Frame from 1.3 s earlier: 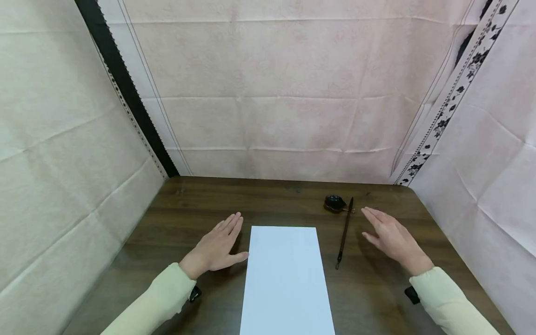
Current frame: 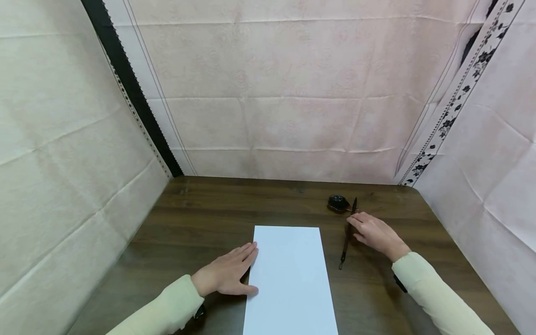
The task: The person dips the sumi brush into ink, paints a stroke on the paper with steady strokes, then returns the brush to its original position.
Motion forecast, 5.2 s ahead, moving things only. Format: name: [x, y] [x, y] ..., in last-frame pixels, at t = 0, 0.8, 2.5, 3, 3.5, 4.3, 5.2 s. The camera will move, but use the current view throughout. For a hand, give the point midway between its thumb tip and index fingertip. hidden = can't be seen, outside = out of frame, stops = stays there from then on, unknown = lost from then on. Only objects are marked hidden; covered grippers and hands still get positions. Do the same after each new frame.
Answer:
dark sumi brush: [348, 233] [348, 233] hidden hidden [347, 224] hidden [357, 179]

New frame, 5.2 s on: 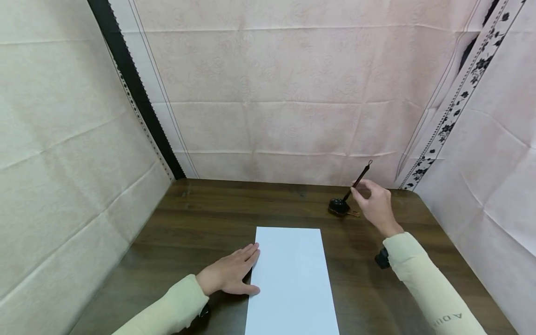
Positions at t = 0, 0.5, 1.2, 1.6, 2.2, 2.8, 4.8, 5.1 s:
dark sumi brush: [358, 181] [365, 183] [372, 192] [373, 193] [371, 192] [371, 191] [387, 197] [387, 195]
right hand: [350, 187] [355, 188] [363, 195] [364, 195] [361, 195] [362, 193] [380, 195] [380, 195]

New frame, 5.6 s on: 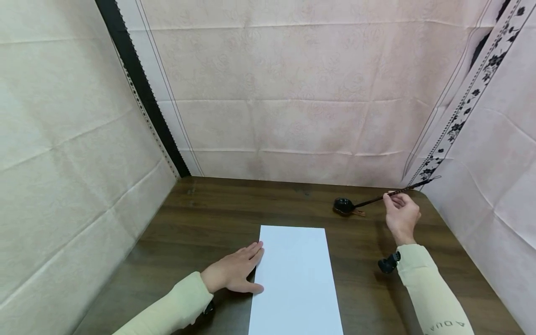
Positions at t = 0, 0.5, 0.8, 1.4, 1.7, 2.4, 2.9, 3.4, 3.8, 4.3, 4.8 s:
dark sumi brush: [392, 194] [391, 191] [390, 190] [387, 190] [388, 190] [385, 190] [388, 187] [392, 179] [386, 173] [364, 177] [341, 190]
right hand: [386, 193] [384, 192] [384, 189] [382, 189] [381, 191] [379, 191] [382, 188] [383, 181] [376, 177] [354, 181] [330, 195]

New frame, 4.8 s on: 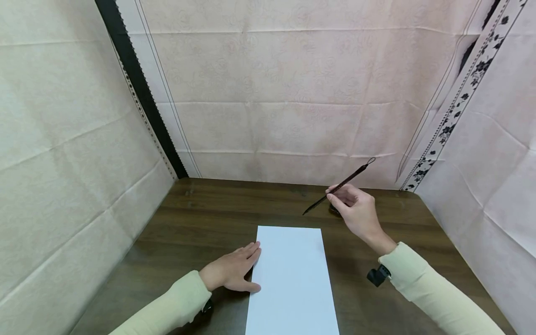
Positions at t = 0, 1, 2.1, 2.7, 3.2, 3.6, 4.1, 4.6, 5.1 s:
dark sumi brush: [336, 189] [297, 219] [286, 232] [288, 234] [291, 234] [296, 234] [304, 235] [310, 236] [317, 236]
right hand: [326, 194] [289, 225] [280, 238] [282, 240] [285, 241] [290, 242] [298, 242] [304, 244] [311, 244]

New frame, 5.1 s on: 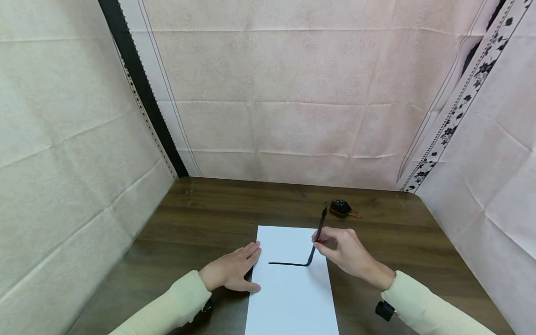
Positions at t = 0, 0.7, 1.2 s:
dark sumi brush: [317, 236] [327, 223] hidden
right hand: [311, 244] [320, 229] unknown

